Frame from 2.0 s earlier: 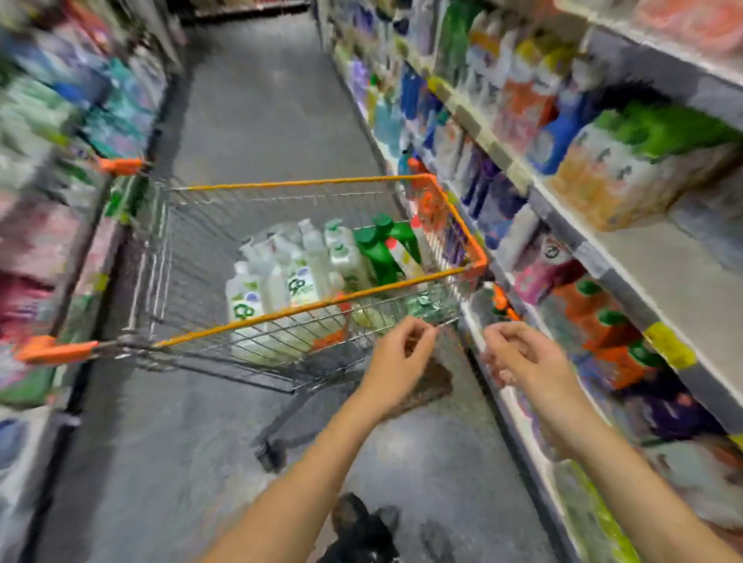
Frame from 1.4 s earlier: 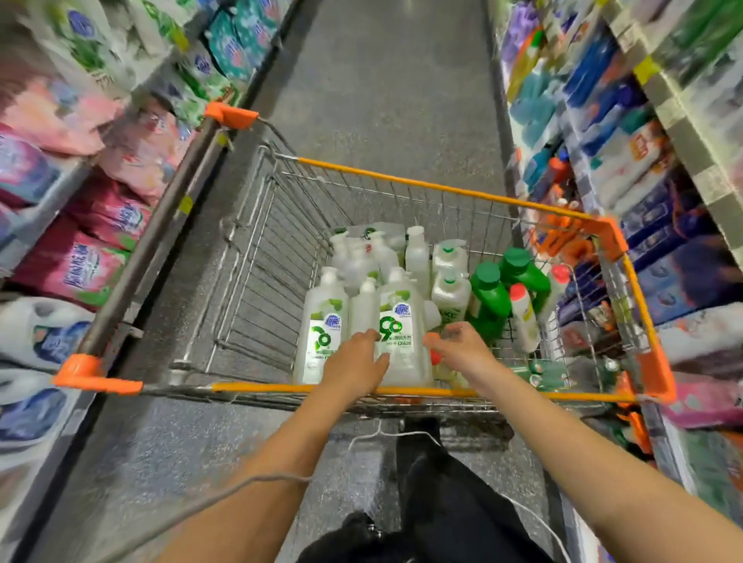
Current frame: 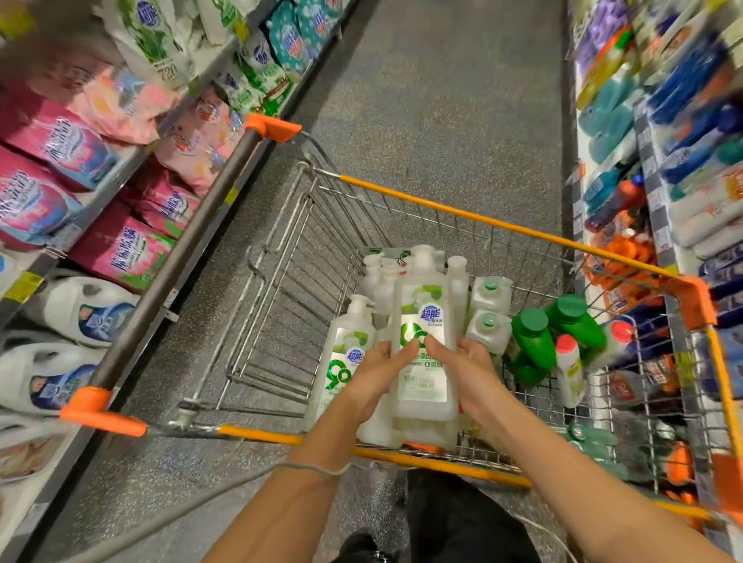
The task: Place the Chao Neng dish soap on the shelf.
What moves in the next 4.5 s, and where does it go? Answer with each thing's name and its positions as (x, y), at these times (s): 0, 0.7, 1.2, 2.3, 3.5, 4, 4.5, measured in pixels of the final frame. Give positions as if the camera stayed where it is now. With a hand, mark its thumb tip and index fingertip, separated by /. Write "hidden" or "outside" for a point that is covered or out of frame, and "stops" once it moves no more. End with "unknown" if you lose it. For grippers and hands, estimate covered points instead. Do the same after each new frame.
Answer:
Chao Neng dish soap pump bottle: (424, 346) (555, 548) hidden hidden hidden hidden hidden
left hand: (419, 341)/(415, 345) outside/(546, 490) unknown
right hand: (420, 345)/(432, 339) outside/(601, 522) unknown

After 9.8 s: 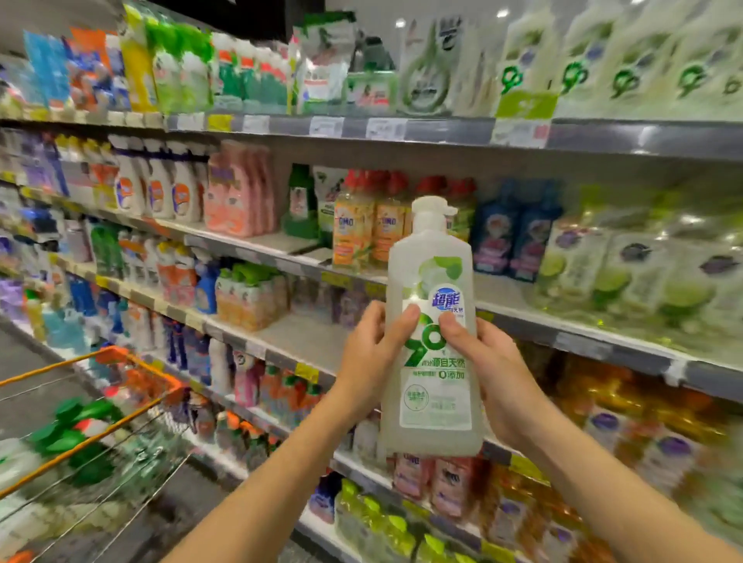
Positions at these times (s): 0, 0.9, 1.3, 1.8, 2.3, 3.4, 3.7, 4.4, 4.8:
Chao Neng dish soap pump bottle: (432, 339) outside (673, 31) (660, 48) (647, 64) (663, 47) stops
left hand: (423, 313)/(406, 321) outside (664, 41)/(655, 23) (634, 121)/(596, 134) (633, 120)/(596, 132) (638, 47)/(614, 72) (474, 202)/(471, 227) outside outside
right hand: (442, 319)/(428, 314) outside (674, 26)/(654, 32) (662, 56)/(646, 63) (642, 79)/(638, 85) (661, 60)/(648, 64) (524, 191)/(520, 223) outside outside

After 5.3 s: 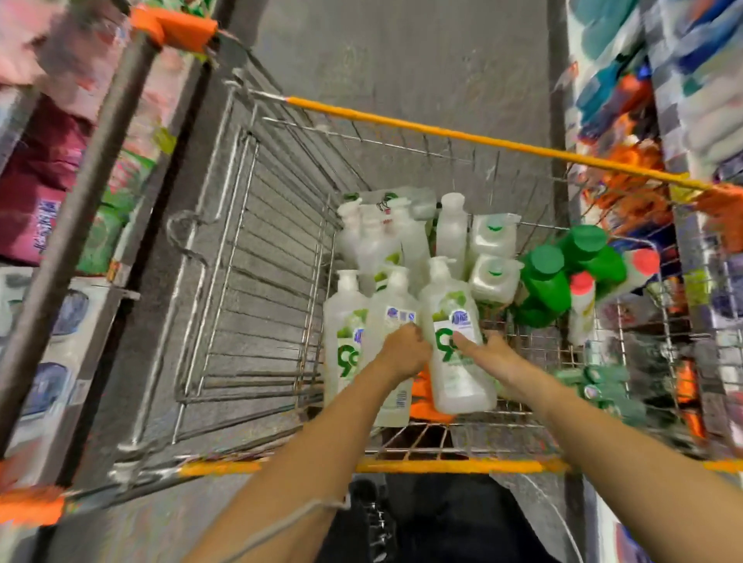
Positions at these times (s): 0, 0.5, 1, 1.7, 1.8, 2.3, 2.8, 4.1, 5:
Chao Neng dish soap pump bottle: (455, 342) (454, 339) (449, 326) hidden hidden hidden hidden hidden hidden
left hand: (427, 345)/(428, 356) (441, 357)/(449, 349) (446, 325)/(447, 318) unknown
right hand: (440, 330)/(459, 337) (455, 331)/(454, 339) (466, 314)/(449, 307) unknown

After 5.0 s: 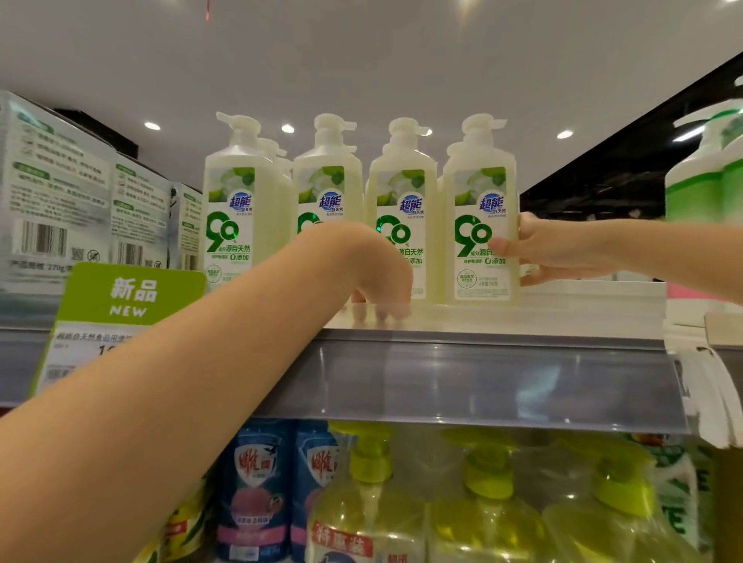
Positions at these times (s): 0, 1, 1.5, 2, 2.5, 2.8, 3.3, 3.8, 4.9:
Chao Neng dish soap pump bottle: (481, 218) (495, 211) stops

